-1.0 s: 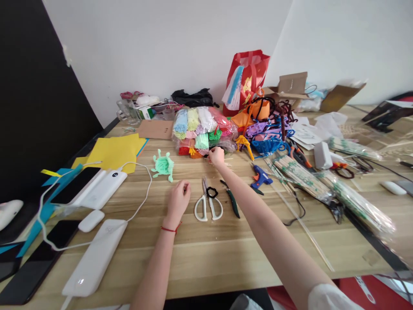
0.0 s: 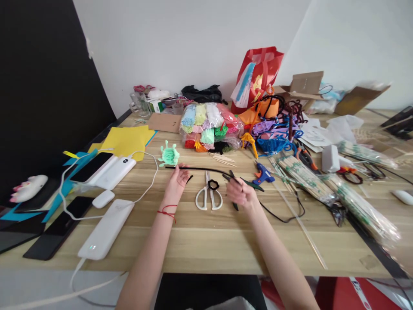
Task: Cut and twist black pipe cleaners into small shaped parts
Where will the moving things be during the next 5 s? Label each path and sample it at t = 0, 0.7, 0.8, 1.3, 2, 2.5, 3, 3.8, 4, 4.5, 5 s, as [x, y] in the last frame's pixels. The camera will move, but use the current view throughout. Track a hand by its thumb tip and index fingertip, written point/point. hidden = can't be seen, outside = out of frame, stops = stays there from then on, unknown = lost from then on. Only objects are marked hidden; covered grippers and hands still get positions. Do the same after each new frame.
long black pipe cleaner: [201, 169] [215, 161] [215, 159] [217, 161] [216, 162] [218, 163] [217, 161] [215, 162] [211, 161] [209, 162] [200, 185]
left hand: [179, 166]/[185, 164] [206, 181]/[213, 173] [209, 183]/[213, 172] [212, 186]/[216, 177] [216, 200]/[218, 183] [216, 201]/[220, 183] [217, 199]/[218, 176] [213, 190]/[222, 190] [214, 190]/[221, 191] [212, 186]/[212, 193] [199, 176]/[202, 182]
right hand: [241, 186]/[237, 192] [210, 190]/[208, 190] [210, 190]/[209, 192] [210, 195]/[208, 195] [213, 196]/[212, 196] [214, 197]/[213, 200] [214, 197]/[215, 200] [215, 201]/[212, 201] [213, 202]/[211, 201] [212, 201]/[211, 202] [208, 208]/[205, 208]

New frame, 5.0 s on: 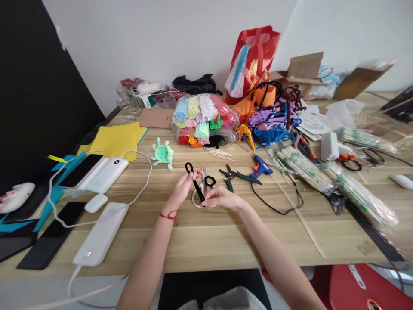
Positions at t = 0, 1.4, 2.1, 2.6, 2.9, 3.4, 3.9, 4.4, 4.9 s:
long black pipe cleaner: [196, 183] [192, 193] [203, 173] [202, 172] [202, 171] [201, 174] [193, 186] [195, 184] [216, 163]
left hand: [194, 174]/[198, 180] [174, 167]/[173, 173] [207, 187]/[201, 185] [207, 187]/[200, 191] [207, 186]/[201, 191] [207, 181]/[206, 188] [188, 168]/[187, 178] [183, 167]/[193, 171] [209, 187]/[209, 189]
right hand: [204, 206]/[202, 206] [199, 212]/[203, 212] [203, 194]/[203, 197] [204, 192]/[200, 195] [203, 193]/[201, 197] [203, 197]/[201, 200] [199, 203]/[202, 206] [200, 200]/[201, 204] [209, 182]/[209, 190]

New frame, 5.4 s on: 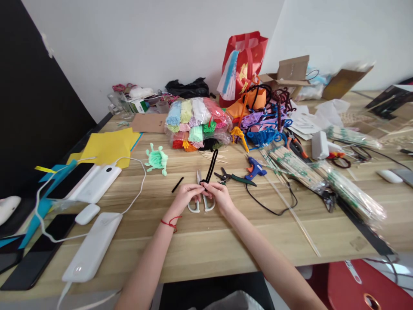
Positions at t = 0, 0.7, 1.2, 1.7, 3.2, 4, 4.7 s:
long black pipe cleaner: [212, 167] [211, 168] [217, 177] [215, 178] [198, 161] [203, 161] [208, 165]
green-handled wire cutters: [229, 177] [229, 177] [229, 177] [229, 177] [241, 161] [239, 166] [223, 177]
left hand: [205, 189]/[209, 194] [207, 190]/[208, 195] [208, 195]/[205, 199] [204, 197]/[201, 201] [194, 182]/[193, 185] stops
right hand: [205, 185]/[202, 187] [206, 185]/[206, 192] [221, 173]/[221, 176] [249, 161]/[247, 165] [236, 181]/[233, 161] [239, 180]/[236, 160] [224, 192]/[213, 181]

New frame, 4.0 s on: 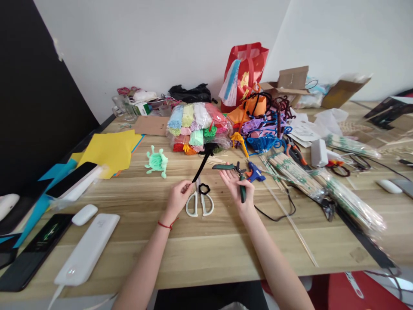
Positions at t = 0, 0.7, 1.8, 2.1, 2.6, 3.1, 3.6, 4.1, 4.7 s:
long black pipe cleaner: [202, 165] [207, 169] [208, 172] [207, 174] [203, 175] stops
green-handled wire cutters: [237, 171] [221, 182] [222, 181] stops
left hand: [193, 186]/[193, 188] [194, 188]/[194, 190] [192, 188]/[195, 187] [191, 187]/[194, 186] [187, 186]/[189, 186] stops
right hand: [238, 185]/[235, 165] [223, 197]/[212, 185] [223, 196]/[214, 186] [223, 194]/[214, 182] [221, 184]/[218, 183] [218, 186]/[215, 186] [219, 186]/[215, 184] stops

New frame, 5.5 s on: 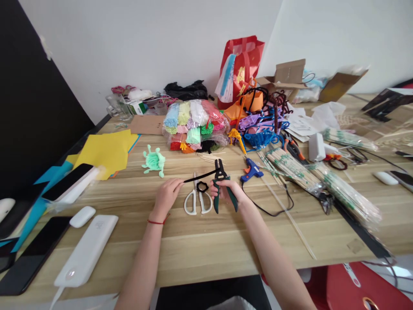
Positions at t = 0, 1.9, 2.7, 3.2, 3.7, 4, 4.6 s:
green-handled wire cutters: [221, 179] [221, 179] [221, 179] [219, 179] [214, 184] stops
right hand: [217, 185]/[213, 184] [217, 184]/[213, 184] [217, 185]/[212, 184] [215, 186]/[211, 186] [210, 192]/[208, 194] stops

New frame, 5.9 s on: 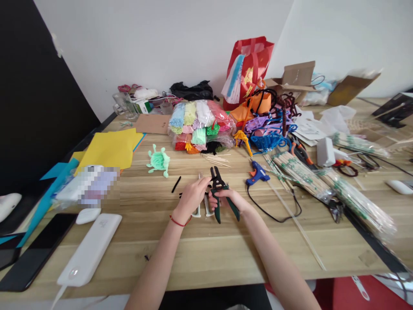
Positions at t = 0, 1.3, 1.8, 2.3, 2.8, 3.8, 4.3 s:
long black pipe cleaner: [210, 180] [208, 180] [203, 174] [211, 180] [212, 177] [210, 176] [206, 173]
green-handled wire cutters: [219, 187] [219, 187] [239, 176] [226, 181] [226, 179] [229, 181] [223, 181]
left hand: [206, 186]/[213, 180] [205, 184]/[210, 181] [203, 177]/[207, 184] [214, 184]/[217, 190] [215, 185]/[216, 192] [209, 181]/[213, 185] [205, 177]/[207, 173]
right hand: [215, 195]/[211, 196] [221, 196]/[209, 194] [231, 183]/[230, 169] [223, 186]/[229, 172] [223, 186]/[229, 173] [223, 186]/[232, 174] [218, 187]/[224, 177]

